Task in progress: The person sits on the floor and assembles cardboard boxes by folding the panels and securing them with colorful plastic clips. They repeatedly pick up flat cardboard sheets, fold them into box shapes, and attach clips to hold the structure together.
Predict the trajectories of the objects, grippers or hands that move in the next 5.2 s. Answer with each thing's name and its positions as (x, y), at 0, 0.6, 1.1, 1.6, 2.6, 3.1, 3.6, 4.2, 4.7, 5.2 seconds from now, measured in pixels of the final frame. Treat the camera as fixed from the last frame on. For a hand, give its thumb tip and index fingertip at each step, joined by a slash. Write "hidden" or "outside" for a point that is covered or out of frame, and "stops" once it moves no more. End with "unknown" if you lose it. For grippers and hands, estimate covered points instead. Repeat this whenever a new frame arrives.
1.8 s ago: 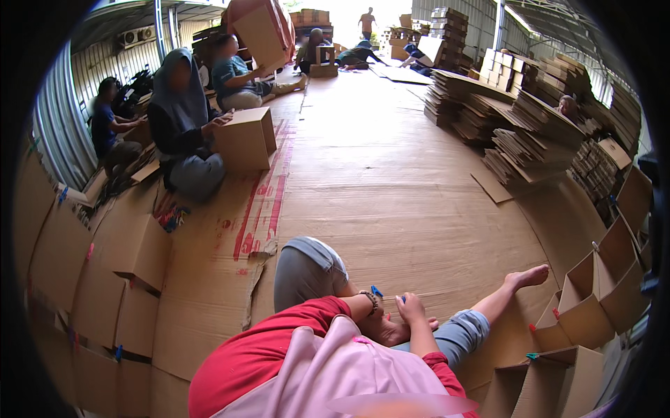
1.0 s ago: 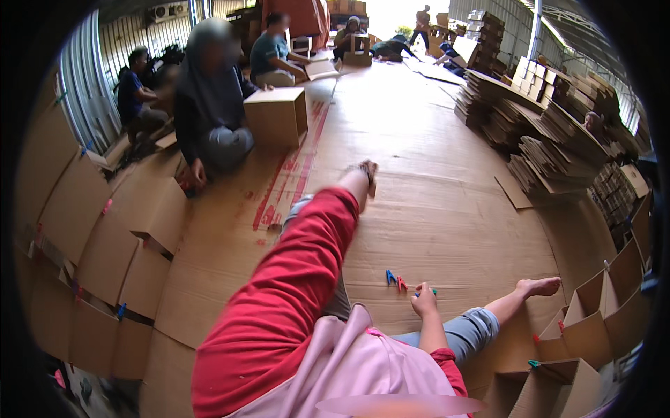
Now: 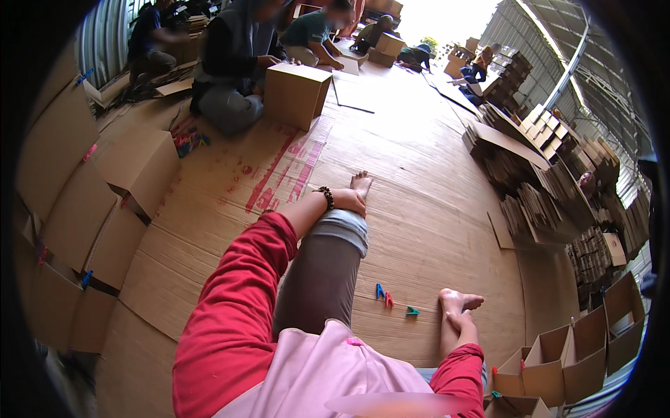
creased cardboard sheet (box sleeve): (353, 92) (353, 92) (353, 92) (353, 92) (353, 92) (410, 151) (468, 184) (479, 198) (425, 224) (415, 222)
blue plastic clip: hidden hidden hidden (406, 295) (441, 289) (442, 296) (436, 288) (432, 244) (411, 269) (427, 289)
left hand: (365, 217)/(363, 220) (377, 292)/(374, 281) (360, 297)/(350, 291) (382, 268)/(371, 261) (398, 190)/(392, 175) (417, 181)/(415, 164) (451, 258)/(457, 239) (342, 234)/(341, 231) (309, 181)/(313, 192) (309, 203)/(311, 201)
right hand: (449, 313)/(469, 311) (365, 323)/(372, 308) (376, 288)/(380, 286) (398, 301)/(404, 298) (438, 284)/(443, 285) (436, 293)/(437, 300) (432, 285)/(439, 285) (425, 257)/(434, 243) (411, 275)/(411, 264) (425, 302)/(416, 310)

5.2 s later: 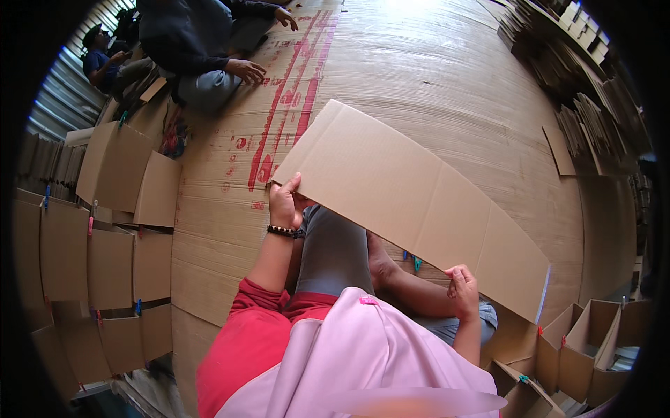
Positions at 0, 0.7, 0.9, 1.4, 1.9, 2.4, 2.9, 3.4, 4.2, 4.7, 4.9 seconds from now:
creased cardboard sheet (box sleeve): (414, 202) (429, 198) (445, 195) (441, 164) (457, 177) (470, 186) (471, 191) (460, 196) (518, 185) (502, 179) (506, 186)
blue plastic clip: (465, 245) (488, 277) (494, 290) (488, 268) (480, 272) (502, 280) hidden hidden hidden hidden hidden
left hand: (298, 174)/(302, 168) (301, 188)/(303, 177) (321, 198)/(318, 187) (341, 186)/(343, 156) (415, 210)/(412, 204) (403, 213)/(404, 210) (375, 201)/(375, 190) (360, 183)/(362, 174) (456, 224)/(473, 187) (464, 223)/(479, 189) (475, 226)/(491, 189)
right hand: (458, 268)/(447, 277) (501, 261)/(495, 259) (513, 271)/(506, 266) (507, 253)/(498, 253) (496, 253)/(493, 258) (508, 258)/(515, 256) (542, 281)/(547, 275) (542, 283)/(548, 280) (523, 232)/(525, 195) (520, 235)/(508, 199) (519, 240)/(507, 206)

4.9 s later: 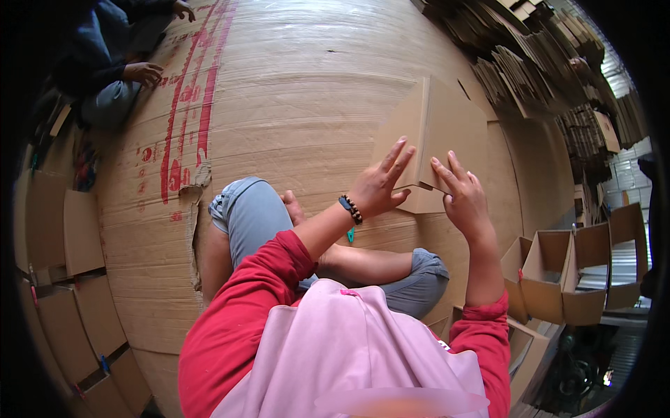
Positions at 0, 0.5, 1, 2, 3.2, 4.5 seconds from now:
creased cardboard sheet (box sleeve): (431, 141) (434, 145) (442, 147) (449, 156) (441, 156) (434, 202)
blue plastic clip: hidden hidden (429, 273) (465, 212) (451, 207) (445, 274)
green plastic clip: (351, 235) hidden hidden hidden hidden (490, 203)
left hand: (402, 186)/(413, 146) (442, 198)/(461, 179) (453, 209)/(472, 189) (450, 205)/(470, 188) (437, 207)/(458, 186) (460, 150)/(438, 117)
right hand: (452, 192)/(434, 161) (420, 257)/(420, 249) (426, 278)/(435, 267) (468, 216)/(468, 215) (451, 219)/(436, 215) (487, 213)/(500, 186)

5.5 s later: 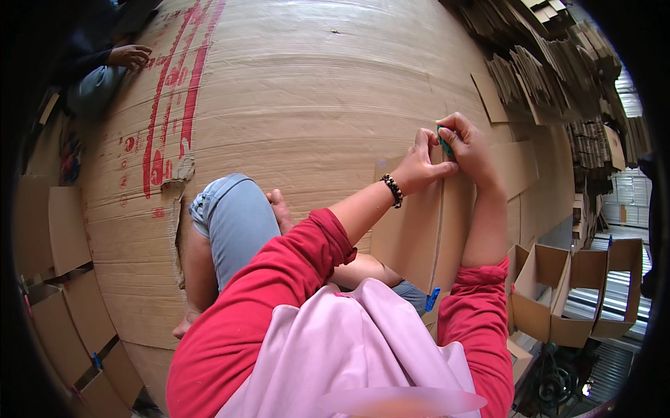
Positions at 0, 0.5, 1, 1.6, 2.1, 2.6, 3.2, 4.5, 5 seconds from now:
creased cardboard sheet (box sleeve): (429, 222) (442, 233) (427, 264) (426, 296) (411, 304) (404, 292) (402, 294) (422, 283) (500, 216)
blue plastic clip: (432, 299) (425, 344) (420, 372) (431, 388) (419, 392) (430, 385) hidden (457, 368) (510, 260)
green plastic clip: (446, 146) (549, 235) (548, 269) (555, 280) (551, 300) (548, 269) (551, 271) (546, 234) (587, 171)
left hand: (454, 168)/(433, 142) (337, 147)/(336, 121) (383, 239)/(406, 145) (388, 252)/(400, 177) (393, 275)/(424, 168) (383, 269)/(396, 181) (385, 265)/(408, 217) (349, 245)/(371, 161) (498, 105)/(471, 95)
right hand: (442, 131)/(442, 127) (573, 244)/(548, 210) (562, 267)/(543, 238) (463, 256)/(549, 172) (347, 294)/(374, 179) (381, 160)/(416, 70) (294, 284)/(280, 192) (531, 337)/(542, 325) (382, 311)/(399, 313)

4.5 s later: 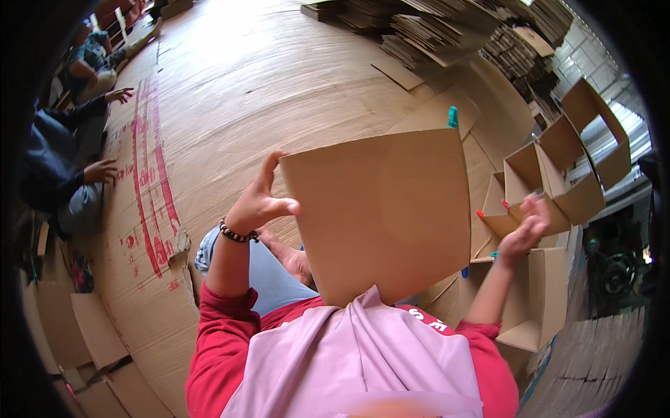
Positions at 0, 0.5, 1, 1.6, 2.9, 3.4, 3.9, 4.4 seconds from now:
creased cardboard sheet (box sleeve): (379, 214) (410, 134) (550, 158) (590, 291) (582, 292) (583, 291) (579, 286) (578, 285)
blue plastic clip: (465, 272) (466, 171) (620, 195) hidden hidden hidden hidden hidden
green plastic clip: (452, 117) (457, 55) (553, 131) (612, 226) (605, 229) (605, 227) (599, 225) (597, 226)
left hand: (300, 208)/(293, 153) (319, 65)/(311, 72) (532, 37)/(521, 42) (556, 330)/(570, 300) (259, 180)/(259, 174) (255, 180)/(255, 176) stops
right hand: (533, 218)/(538, 203) (406, 295)/(423, 289) (406, 289)/(421, 286) (405, 289)/(420, 287) (591, 314)/(600, 309) (592, 316)/(606, 315) (591, 334)/(600, 329) (589, 323)/(598, 323)

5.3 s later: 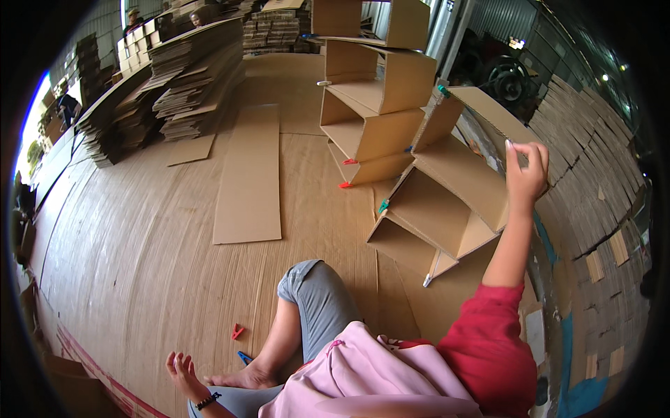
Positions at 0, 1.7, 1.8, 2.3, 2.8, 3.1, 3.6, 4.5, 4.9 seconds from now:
creased cardboard sheet (box sleeve): (473, 155) (440, 171) stops
red plastic clip: (238, 331) (238, 331) (238, 331) hidden hidden hidden (245, 335) (262, 236) (263, 274)
long flat cardboard sheet: (250, 176) (250, 176) (250, 176) (250, 176) (250, 176) (250, 176) (250, 176) (251, 181) (252, 206)
left hand: (175, 357)/(172, 351) (263, 301)/(195, 269) (276, 304)/(205, 272) (133, 396)/(96, 357) (205, 319)/(165, 311) (181, 340)/(195, 307) (193, 347)/(193, 345) (208, 345)/(211, 343) (212, 341)/(214, 339)
right hand: (512, 140)/(514, 134) (189, 262)/(177, 196) (187, 256)/(176, 189) (226, 381)/(177, 343) (219, 285)/(180, 299) (210, 335)/(190, 310) (260, 331)/(249, 324) (263, 238)/(271, 232) (274, 284)/(269, 259)

